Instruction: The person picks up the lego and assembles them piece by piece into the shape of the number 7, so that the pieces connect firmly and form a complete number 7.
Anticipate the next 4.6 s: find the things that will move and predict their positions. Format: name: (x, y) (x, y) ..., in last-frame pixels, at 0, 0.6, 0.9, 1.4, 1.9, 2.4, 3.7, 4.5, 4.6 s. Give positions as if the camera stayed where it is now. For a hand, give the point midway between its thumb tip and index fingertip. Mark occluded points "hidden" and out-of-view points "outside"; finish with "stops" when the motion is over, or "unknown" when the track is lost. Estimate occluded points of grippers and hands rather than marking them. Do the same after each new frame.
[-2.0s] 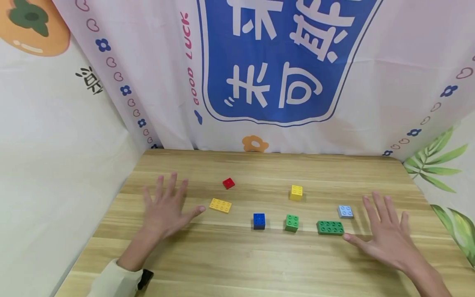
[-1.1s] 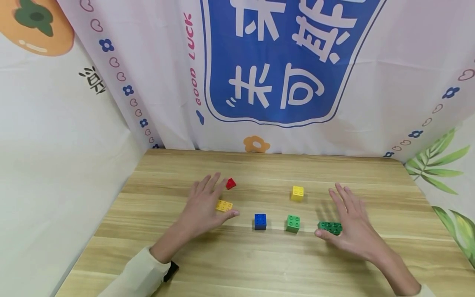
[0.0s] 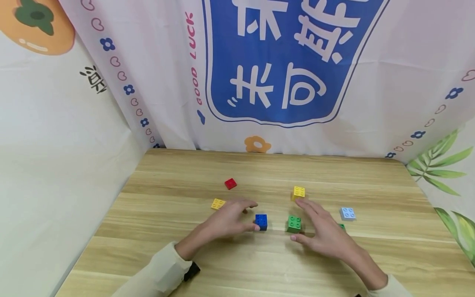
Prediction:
dark blue square lego brick: (261, 222) (261, 222) (262, 222) (267, 221) (272, 219) (275, 218) (277, 222) stops
green square lego brick: (294, 224) (294, 224) (294, 223) (296, 217) (294, 205) (288, 204) (277, 210) stops
left hand: (252, 216) (253, 223) (253, 223) (258, 222) (263, 220) stops
right hand: (287, 217) (286, 222) (286, 224) (287, 215) (286, 205) (279, 204) (269, 209) stops

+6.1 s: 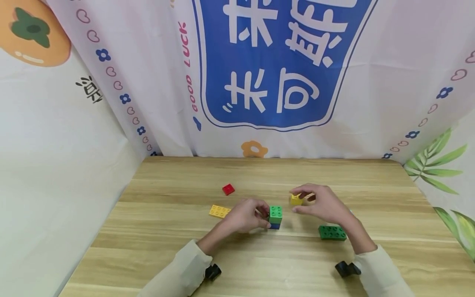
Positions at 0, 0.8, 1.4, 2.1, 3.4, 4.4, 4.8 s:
yellow square lego brick: (295, 200) (297, 198) (295, 195) (290, 192) (277, 203) stops
right hand: (285, 202) (289, 196) (288, 194) (281, 191) (267, 202) stops

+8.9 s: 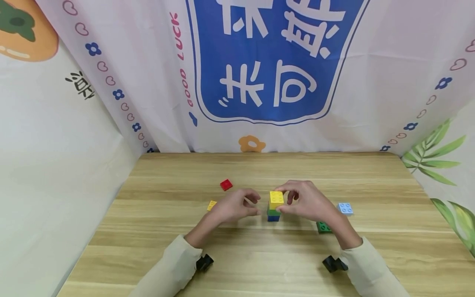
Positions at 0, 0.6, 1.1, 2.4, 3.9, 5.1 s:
long yellow lego plate: (212, 205) (212, 205) (212, 205) (220, 209) (251, 187) (270, 192)
left hand: (254, 206) (226, 204) (214, 203) (210, 207) (242, 189) (262, 194)

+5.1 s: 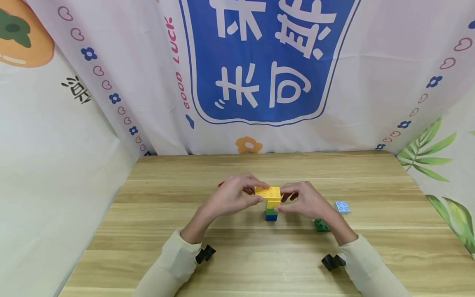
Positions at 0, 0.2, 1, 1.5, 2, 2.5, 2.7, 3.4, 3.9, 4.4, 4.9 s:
left hand: (259, 194) (259, 195) (259, 196) (259, 196) (259, 197) (257, 196) (249, 190) (228, 179) (218, 177) (218, 182) (219, 183)

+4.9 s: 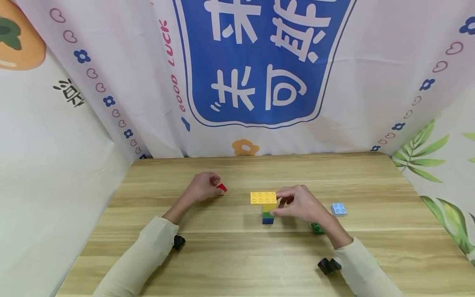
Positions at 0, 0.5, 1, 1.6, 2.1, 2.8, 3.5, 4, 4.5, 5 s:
small red lego piece: (222, 188) (221, 188) (223, 185) (234, 191) (239, 195) (243, 197) stops
left hand: (216, 186) (216, 189) (219, 188) (229, 193) (236, 197) (240, 198) (244, 199) (244, 196) stops

